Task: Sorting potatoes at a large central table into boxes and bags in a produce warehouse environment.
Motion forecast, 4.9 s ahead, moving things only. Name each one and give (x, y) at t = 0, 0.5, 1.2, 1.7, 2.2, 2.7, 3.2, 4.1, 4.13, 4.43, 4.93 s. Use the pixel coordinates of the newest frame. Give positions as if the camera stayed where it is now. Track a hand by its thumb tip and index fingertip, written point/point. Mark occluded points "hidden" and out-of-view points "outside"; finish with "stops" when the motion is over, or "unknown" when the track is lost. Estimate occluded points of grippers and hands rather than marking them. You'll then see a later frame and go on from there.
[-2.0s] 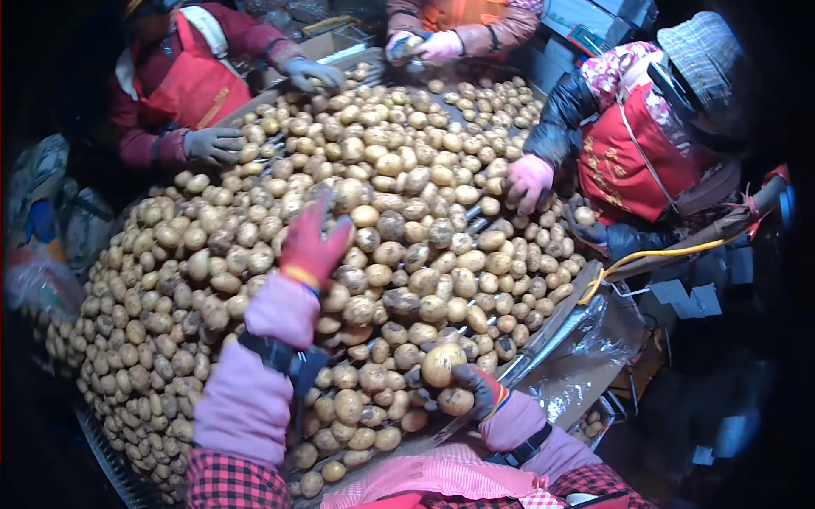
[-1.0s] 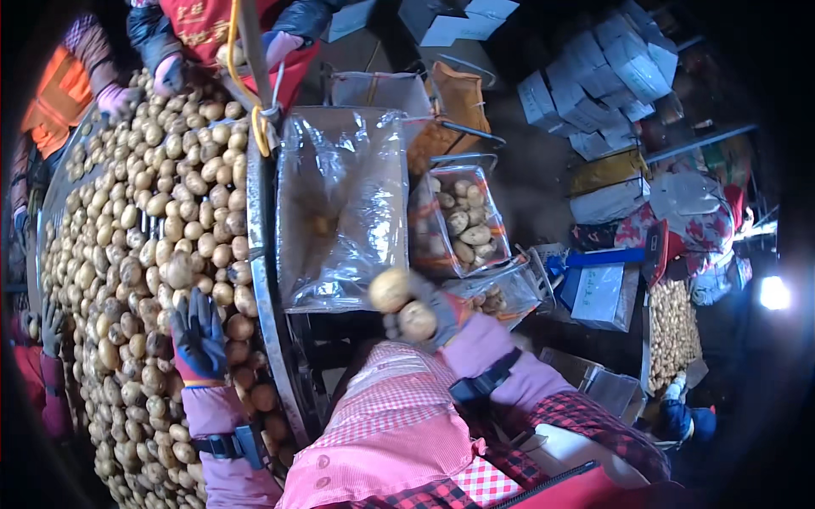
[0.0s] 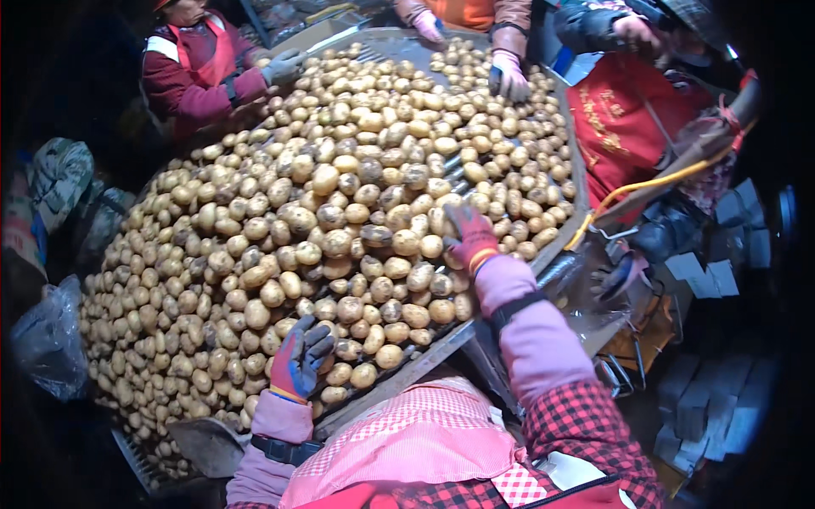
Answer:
small brownish potato: hidden (444, 209) (502, 183) hidden hidden hidden hidden hidden hidden hidden hidden
smooth oval yellow potato: hidden hidden hidden hidden hidden hidden hidden (370, 314) (369, 311) (375, 297) (544, 327)
left hand: (295, 332)/(308, 317) (287, 274)/(269, 248) (332, 310)/(318, 280) (425, 284)/(419, 245) (289, 331)/(283, 306) (385, 358)/(355, 305) (304, 307)/(292, 277) (358, 293)/(354, 269) (361, 299)/(354, 272) (376, 314)/(373, 294) (271, 289)/(258, 270)
right hand: (447, 234)/(453, 199) (438, 203)/(450, 170) (487, 171)/(479, 169) (538, 292)/(544, 275) (535, 293)/(556, 265) (452, 190)/(469, 161) (341, 264)/(342, 255) (403, 317)/(410, 287) (404, 319)/(412, 288) (419, 309)/(410, 298) (550, 305)/(552, 294)

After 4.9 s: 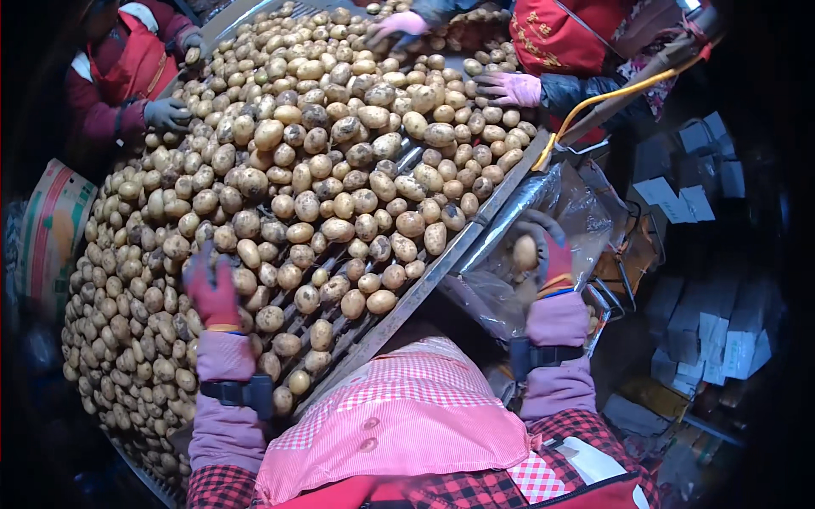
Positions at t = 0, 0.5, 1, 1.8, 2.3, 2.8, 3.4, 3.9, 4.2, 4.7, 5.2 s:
round speckled potato: hidden hidden (339, 222) (395, 222) (414, 237) (389, 281) (436, 314) (557, 450) hidden hidden hidden
large pale potato: hidden hidden (275, 264) (275, 264) (275, 264) (331, 258) (421, 276) (579, 428) (618, 364) hidden hidden
left hand: (230, 262)/(214, 245) (314, 303)/(312, 274) (308, 341)/(288, 310) (339, 268)/(321, 226) (251, 280)/(225, 257) (296, 250)/(304, 231) (329, 281)/(316, 241) (311, 253)/(313, 221) (297, 248)/(300, 213) (319, 255)/(327, 226) (483, 429)/(490, 413)
right hand: (527, 228)/(527, 217) (398, 197)/(394, 165) (367, 199)/(349, 179) (421, 198)/(388, 199) (416, 195)/(403, 210) (385, 230)/(349, 233) (443, 275)/(414, 249) (579, 440)/(586, 417) (611, 381)/(631, 373) (443, 478)/(448, 472) (489, 475)/(491, 465)

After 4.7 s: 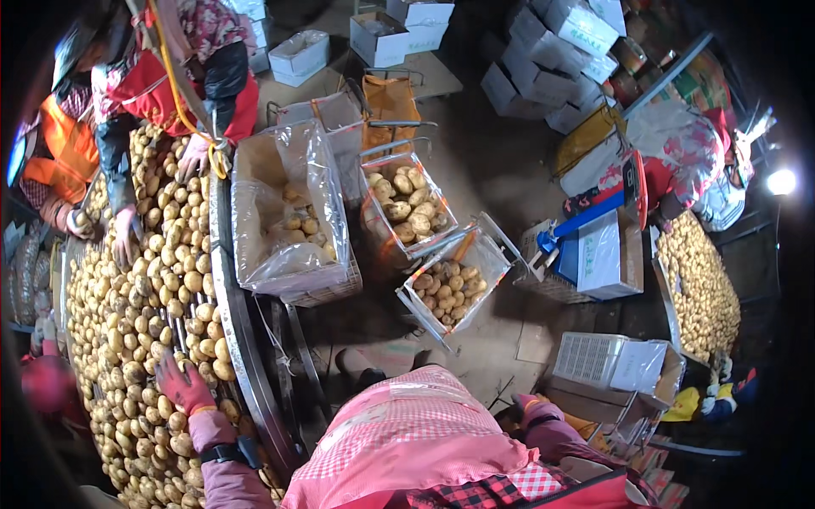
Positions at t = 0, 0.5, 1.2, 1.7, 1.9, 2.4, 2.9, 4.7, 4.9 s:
left hand: (190, 369)/(171, 349) (432, 340)/(426, 324) (565, 306)/(562, 301) (587, 288)/(583, 285) (591, 280)/(585, 275) (629, 295)/(623, 287) (618, 289)/(609, 282) (612, 272)/(602, 265) (617, 271)/(611, 269)
right hand: (512, 392)/(512, 383) (531, 349)/(524, 342) (546, 428)/(538, 427) (566, 414)/(563, 414) (623, 418)/(623, 419) (641, 378)/(642, 388) (642, 362)/(637, 367) (674, 286)/(671, 284) (669, 304)/(668, 303)

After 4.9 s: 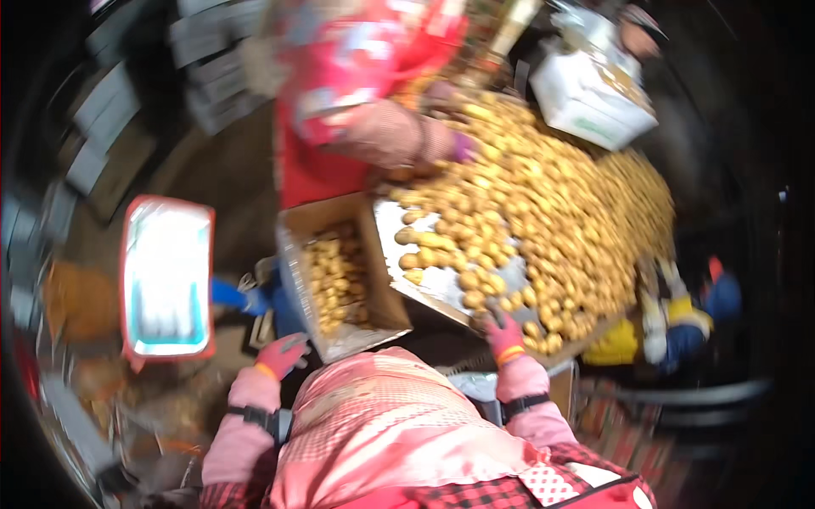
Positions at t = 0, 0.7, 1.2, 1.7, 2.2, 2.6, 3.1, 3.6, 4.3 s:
smooth golden potato: hidden hidden hidden (509, 289) (510, 302) (542, 271) (528, 291) (540, 409) hidden
left hand: (302, 348)/(306, 337) (371, 305)/(372, 297) (408, 317)/(403, 313) (419, 308)/(415, 311) (419, 306)/(415, 308) (418, 309)/(415, 310) (532, 300)/(526, 273) (499, 346)/(501, 344) (441, 312)/(442, 307)
right hand: (486, 318)/(491, 307) (500, 331)/(499, 324) (555, 259)/(562, 259) (509, 304)/(518, 284) (509, 311)/(529, 295) (562, 268)/(539, 255) (568, 320)/(540, 292) (554, 403)/(548, 394) (553, 331)/(569, 329)

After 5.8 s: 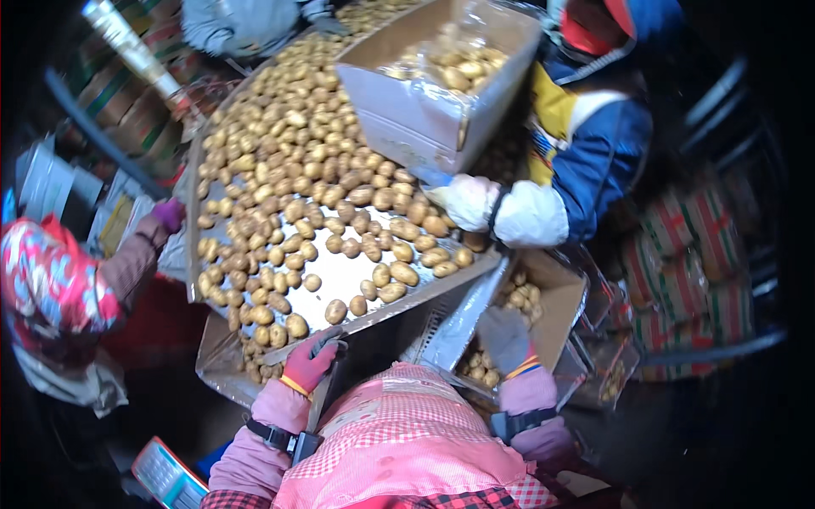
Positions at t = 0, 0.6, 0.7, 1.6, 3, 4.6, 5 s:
blemished oblong potato: hidden hidden hidden hidden (306, 386) (258, 385) (311, 344)
left hand: (333, 346)/(338, 331) (284, 381)/(283, 366) (285, 384)/(283, 370) (312, 452)/(313, 455) (311, 387)/(299, 384) (248, 388)/(257, 372) (316, 368)/(284, 320)
right hand: (508, 312)/(493, 305) (384, 248)/(392, 209) (337, 248)/(336, 209) (394, 224)/(392, 201) (407, 264)/(412, 235) (406, 265)/(411, 239) (371, 295)/(355, 289)

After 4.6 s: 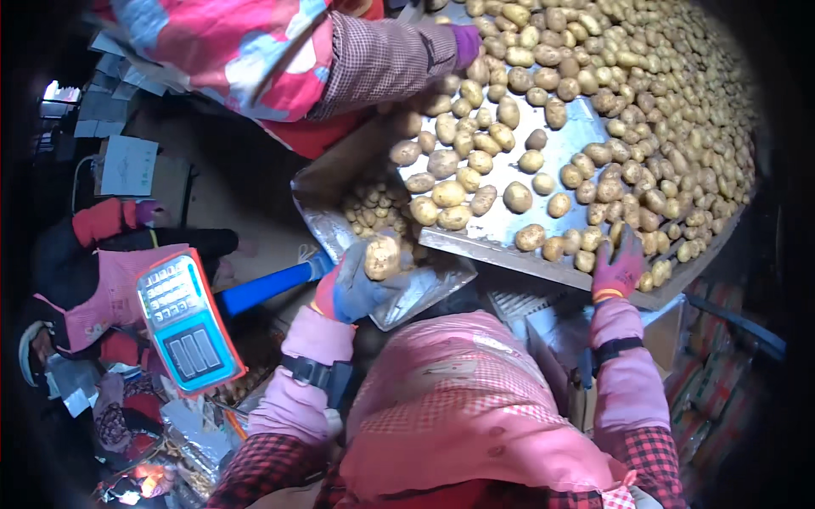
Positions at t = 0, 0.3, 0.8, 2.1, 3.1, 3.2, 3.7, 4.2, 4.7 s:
blemished oblong potato: (381, 258) (547, 290) (640, 351) (662, 383) (661, 379) (663, 363) (647, 309) (627, 207) (545, 143)
left hand: (369, 257)/(386, 238) (526, 321)/(541, 237) (579, 333)/(619, 280) (554, 310)/(573, 278) (539, 281)/(551, 250) (532, 277)/(545, 243) (460, 260)/(462, 224) (378, 284)/(370, 250) (350, 315)/(336, 289)
right hand: (605, 244)/(627, 225) (604, 268)/(585, 243) (655, 372)/(645, 327) (676, 410)/(684, 377) (673, 400)/(673, 377) (675, 376)/(678, 353) (682, 323)/(660, 284) (663, 198)/(624, 165) (587, 119)/(549, 99)

